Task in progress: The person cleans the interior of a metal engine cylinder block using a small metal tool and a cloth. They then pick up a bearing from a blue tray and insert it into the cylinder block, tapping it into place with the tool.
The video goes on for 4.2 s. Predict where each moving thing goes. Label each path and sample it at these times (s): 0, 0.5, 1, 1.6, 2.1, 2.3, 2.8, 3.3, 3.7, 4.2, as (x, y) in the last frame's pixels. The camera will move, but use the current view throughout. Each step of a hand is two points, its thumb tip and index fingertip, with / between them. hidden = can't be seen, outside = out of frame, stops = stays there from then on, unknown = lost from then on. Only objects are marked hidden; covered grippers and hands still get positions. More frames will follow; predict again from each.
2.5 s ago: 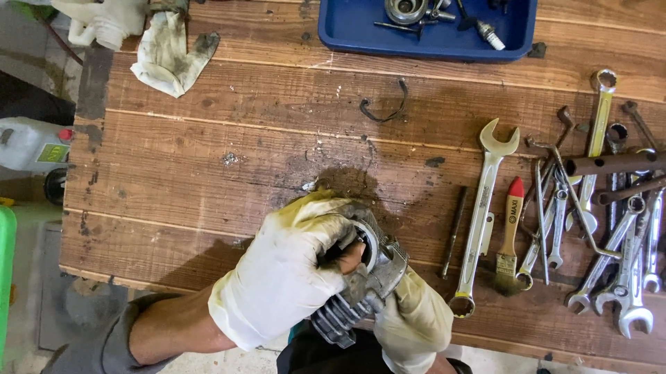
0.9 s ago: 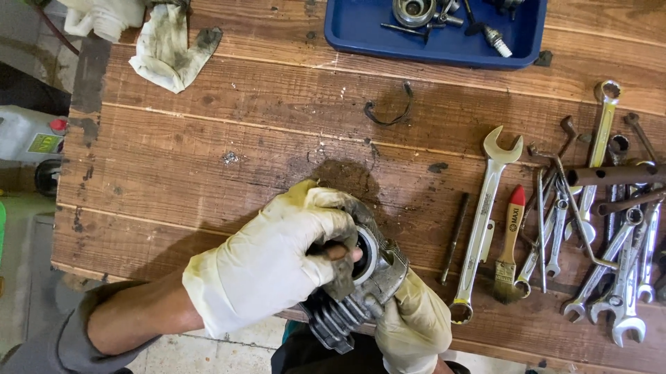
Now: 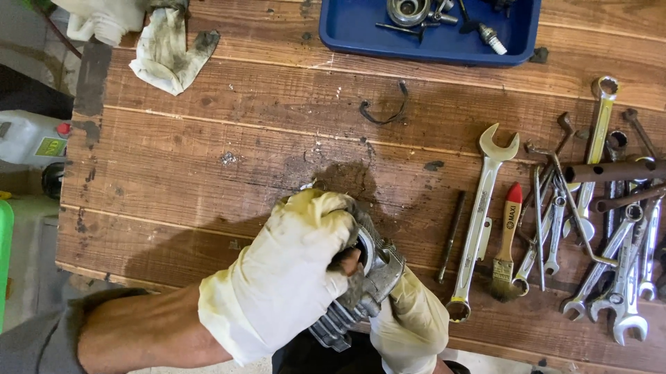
grey finned metal engine cylinder head: (352, 280) (355, 280) (354, 282) (353, 283) (352, 284) (352, 286) (349, 285) (349, 282) (349, 281) (339, 276)
left hand: (349, 256)/(339, 240) (358, 253)/(346, 242) (361, 253)/(350, 242) (359, 255)/(351, 239) (358, 254)/(347, 239) (356, 253)/(347, 242) (349, 253)/(355, 232) (355, 260)/(352, 226) (352, 256)/(350, 229) (345, 239)/(331, 241)

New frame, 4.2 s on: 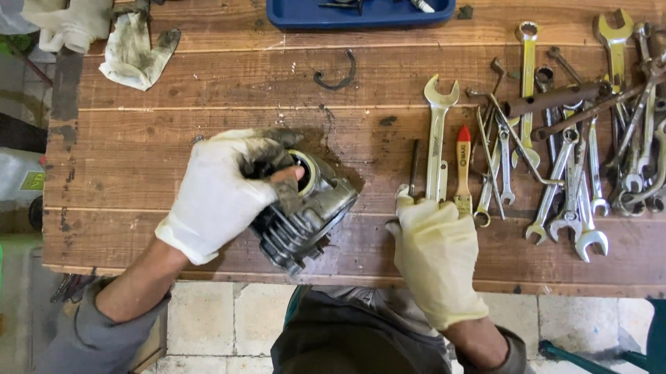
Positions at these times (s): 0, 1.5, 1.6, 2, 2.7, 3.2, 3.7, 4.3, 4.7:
grey finned metal engine cylinder head: (300, 208) (284, 187) (283, 187) (285, 190) (303, 204) (289, 185) (300, 215) (292, 224) (282, 220)
thin dark metal rod tool: (413, 179) (344, 201) (342, 202) (341, 204) (367, 225) (359, 206) (406, 189) (385, 155) (385, 155)
left hand: (300, 172)/(288, 177) (285, 130)/(280, 137) (284, 129)/(281, 136) (286, 135)/(284, 145) (306, 157)/(308, 158) (289, 127)/(281, 136) (310, 171)/(289, 183) (298, 171)/(271, 200) (276, 164)/(297, 168)
right hand: (401, 213)/(428, 219) (365, 214)/(364, 201) (364, 214)/(360, 202) (367, 210)/(357, 204) (395, 245)/(392, 225) (398, 234)/(397, 219) (416, 193)/(411, 185) (346, 196)/(327, 165) (322, 201)/(306, 169)

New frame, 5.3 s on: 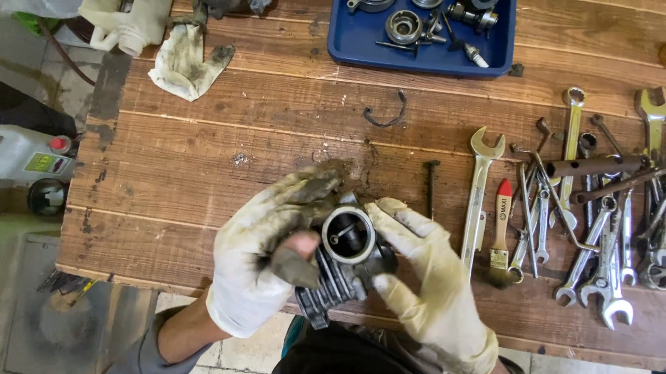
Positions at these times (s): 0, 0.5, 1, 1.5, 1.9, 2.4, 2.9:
grey finned metal engine cylinder head: (341, 258) (341, 267) (315, 296) (348, 248) (355, 229) (373, 235) (373, 194)
left hand: (312, 245)/(301, 208) (312, 255)/(310, 237) (275, 283)/(282, 258) (316, 189)/(336, 182) (338, 160)/(350, 140) (332, 255)/(328, 182) (329, 189)/(345, 121)
right hand: (381, 278)/(376, 210) (350, 291)/(365, 218) (315, 341)/(336, 226) (346, 298)/(395, 215) (341, 263)/(402, 201) (446, 251)/(458, 207) (410, 236)/(432, 194)

